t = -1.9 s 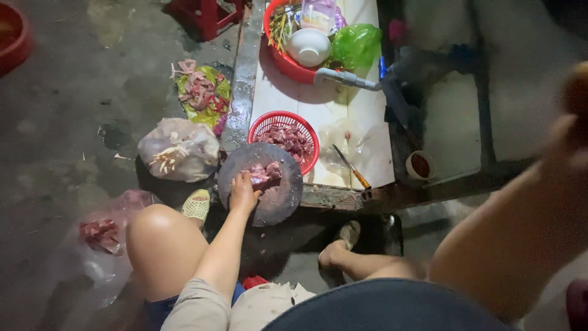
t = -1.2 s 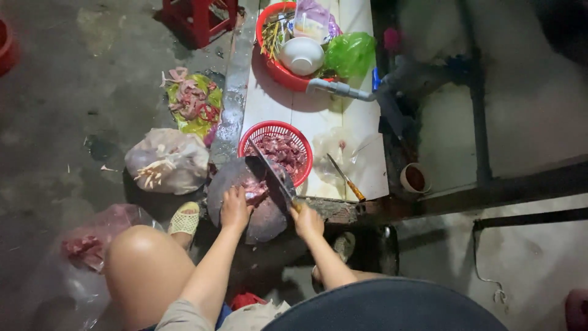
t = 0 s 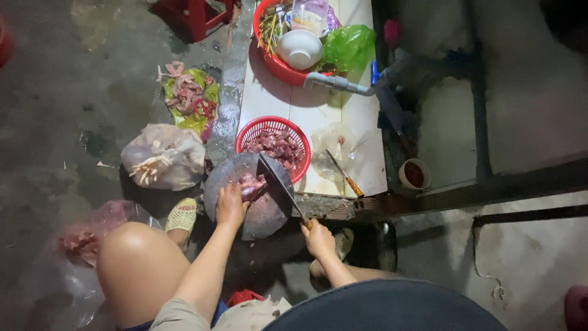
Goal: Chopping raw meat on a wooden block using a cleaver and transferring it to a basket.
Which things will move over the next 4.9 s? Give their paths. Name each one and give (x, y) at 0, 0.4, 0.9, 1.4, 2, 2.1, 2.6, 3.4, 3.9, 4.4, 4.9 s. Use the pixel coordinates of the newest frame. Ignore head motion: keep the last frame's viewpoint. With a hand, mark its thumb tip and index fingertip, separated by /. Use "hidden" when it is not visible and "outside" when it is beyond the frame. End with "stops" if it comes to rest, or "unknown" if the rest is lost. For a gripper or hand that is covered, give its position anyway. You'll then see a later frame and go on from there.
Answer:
cleaver with a wooden handle: (284, 188) (282, 185) (309, 98) (265, 195) (261, 194) (261, 188) (263, 179) (283, 150) (258, 204) (270, 195) (273, 197)
large chunk of raw meat: (252, 187) (251, 186) (249, 189) (245, 187) (245, 193) (246, 191) (245, 187) (247, 186) (241, 199) (241, 191) (236, 182)
left hand: (247, 204)/(239, 185) (245, 204)/(237, 186) (245, 207)/(236, 188) (248, 207)/(239, 189) (251, 207)/(250, 192) (250, 207)/(249, 191) (244, 203)/(243, 194) (237, 200)/(244, 189) (236, 204)/(238, 194) (240, 201)/(234, 191) (237, 189)/(227, 179)
right hand: (302, 226)/(310, 228) (295, 226)/(303, 230) (331, 191)/(328, 189) (290, 230)/(295, 233) (289, 228)/(298, 227) (292, 217)/(300, 214) (290, 202)/(299, 200) (295, 185)/(305, 188) (279, 244)/(287, 237) (284, 236)/(292, 236) (286, 237)/(294, 243)

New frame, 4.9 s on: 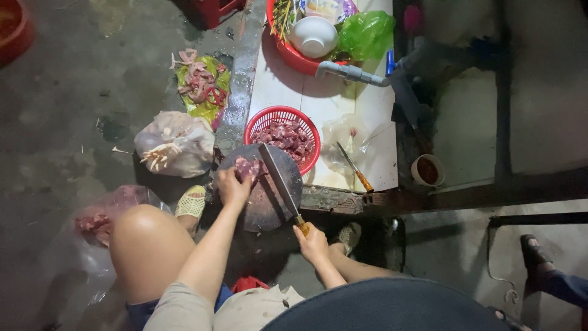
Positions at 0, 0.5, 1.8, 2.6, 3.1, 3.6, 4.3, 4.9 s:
cleaver with a wooden handle: (282, 186) (278, 183) (283, 182) (282, 181) (470, 211) (274, 194) (274, 175) (264, 175)
large chunk of raw meat: (246, 169) (248, 168) (254, 166) (262, 180) (263, 179) (263, 179) (258, 181) (250, 186)
left hand: (247, 176)/(237, 166) (247, 175)/(240, 165) (262, 178)/(246, 164) (263, 189)/(247, 170) (264, 191)/(244, 173) (268, 191)/(260, 178) (253, 186)/(255, 182) (248, 187)/(250, 185)
right hand: (294, 226)/(302, 233) (292, 225)/(299, 231) (294, 225)/(303, 235) (294, 224)/(302, 226) (350, 204)/(337, 202) (294, 229)/(303, 231) (298, 207)/(307, 207) (285, 212)/(293, 214)

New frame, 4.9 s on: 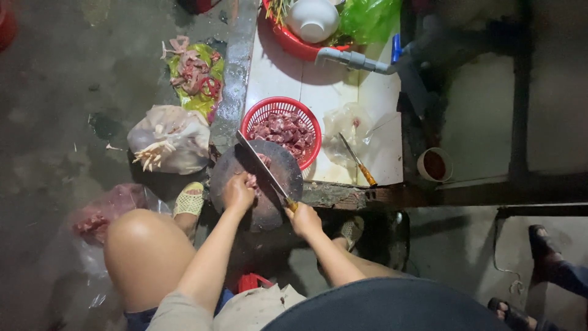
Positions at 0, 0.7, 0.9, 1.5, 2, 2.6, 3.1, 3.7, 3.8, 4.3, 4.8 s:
cleaver with a wooden handle: (266, 170) (325, 180) (299, 197) (299, 198) (279, 193) (282, 196) (274, 173) (273, 176) (270, 173) (291, 174) (327, 126)
large chunk of raw meat: (251, 182) (232, 175) (238, 180) stops
small cut piece of raw meat: (264, 161) (264, 161) (279, 176) (274, 177) (263, 183) (264, 178) hidden hidden hidden (267, 165) hidden
left hand: (248, 183)/(251, 181) (254, 178)/(256, 163) (270, 180)/(274, 165) (264, 183)/(264, 179) (264, 186)/(260, 171) (261, 181)/(262, 173) (263, 180)/(264, 175) (265, 188)/(266, 180) (265, 189)/(266, 182) (263, 170)/(258, 165) (254, 142)/(255, 131)
right hand: (287, 208)/(296, 211) (325, 233)/(327, 242) (309, 243)/(312, 252) (308, 244)/(310, 247) (293, 238)/(301, 236) (298, 239)/(308, 239) (287, 212)/(299, 213) (285, 218)/(296, 221) (283, 211)/(293, 214) (308, 214)/(318, 217) (330, 173)/(328, 192)

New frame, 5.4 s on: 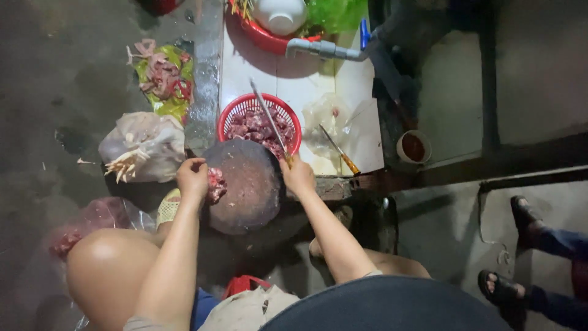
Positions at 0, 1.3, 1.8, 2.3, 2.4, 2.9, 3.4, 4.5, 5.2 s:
cleaver with a wooden handle: (271, 122) (270, 189) (272, 191) (272, 194) (272, 192) (260, 188) (251, 189) (250, 190) (248, 183)
large chunk of raw meat: (215, 185) (231, 180) (232, 181) (232, 172) (234, 172) (236, 176) (236, 178) (220, 194) (237, 191)
left hand: (204, 165)/(203, 161) (226, 178)/(222, 172) (235, 182)/(226, 179) (235, 182)/(235, 176) (230, 180)/(230, 174) (236, 180)/(228, 177) (229, 182)/(226, 172) (222, 182)/(221, 179) (246, 197)/(244, 185)
right hand: (279, 162)/(288, 165) (281, 234)/(285, 238) (280, 231)/(286, 240) (281, 240)/(282, 238) (281, 239)/(284, 238) (276, 235)/(282, 237) (272, 230)/(280, 231) (270, 224)/(280, 224) (267, 221)/(277, 226)

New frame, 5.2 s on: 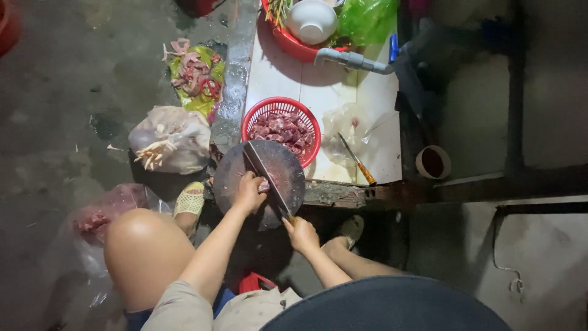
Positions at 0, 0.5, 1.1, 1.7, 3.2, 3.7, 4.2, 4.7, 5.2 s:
cleaver with a wooden handle: (268, 181) (280, 158) (347, 138) (356, 131) (338, 137) (341, 136) (336, 142) (302, 171) (295, 199)
large chunk of raw meat: (262, 186) (247, 182) (268, 183) (268, 183) (268, 183) (268, 183) (268, 183) (279, 184) (271, 175)
small pink piece of raw meat: hidden hidden hidden hidden (283, 129) (279, 139) (269, 179) (271, 177) (267, 172)
left hand: (264, 195)/(264, 183) (246, 188)/(238, 178) (275, 160)/(276, 158) (248, 173)/(242, 164) (293, 128)/(291, 132) (271, 139)/(277, 139) (253, 157)/(254, 152) (266, 178)/(263, 178) (263, 176)/(259, 177)
right hand: (283, 219)/(292, 226) (298, 201)/(303, 213) (343, 185)/(341, 207) (349, 178)/(346, 200) (340, 185)/(342, 205) (342, 186)/(344, 205) (335, 189)/(337, 209) (316, 217)/(322, 228) (305, 244)/(309, 258)

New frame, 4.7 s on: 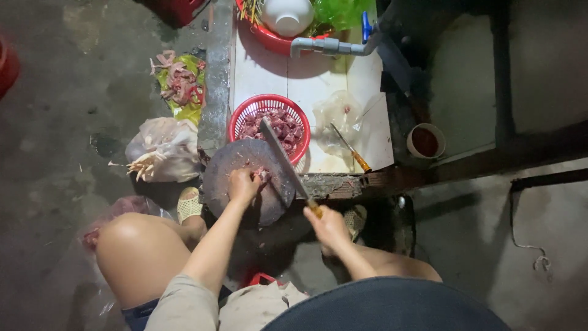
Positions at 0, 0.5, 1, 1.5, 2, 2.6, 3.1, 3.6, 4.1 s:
cleaver with a wooden handle: (287, 165) (285, 194) (312, 191) (288, 188) (286, 189) (288, 189) (287, 191) (267, 195) (256, 178)
large chunk of raw meat: (256, 181) (251, 173) (264, 162) (243, 194) (243, 194) (256, 188) (253, 176) (249, 180) (250, 184)
small pink piece of raw meat: (263, 175) (257, 170) (272, 159) (262, 165) (259, 165) (261, 177) hidden hidden hidden
left hand: (257, 177)/(254, 176) (253, 174)/(249, 176) (273, 157)/(266, 155) (258, 168)/(257, 156) (254, 167)/(255, 155) (267, 179)/(269, 158) (250, 175)/(248, 173) (247, 176)/(246, 174) (245, 177)/(244, 177)
right hand: (305, 210)/(315, 221) (299, 239)/(306, 252) (318, 237)/(323, 256) (299, 229)/(303, 246) (291, 235)/(301, 245) (295, 233)/(304, 244) (297, 236)/(304, 233) (280, 241)/(289, 241) (269, 217)/(280, 219)

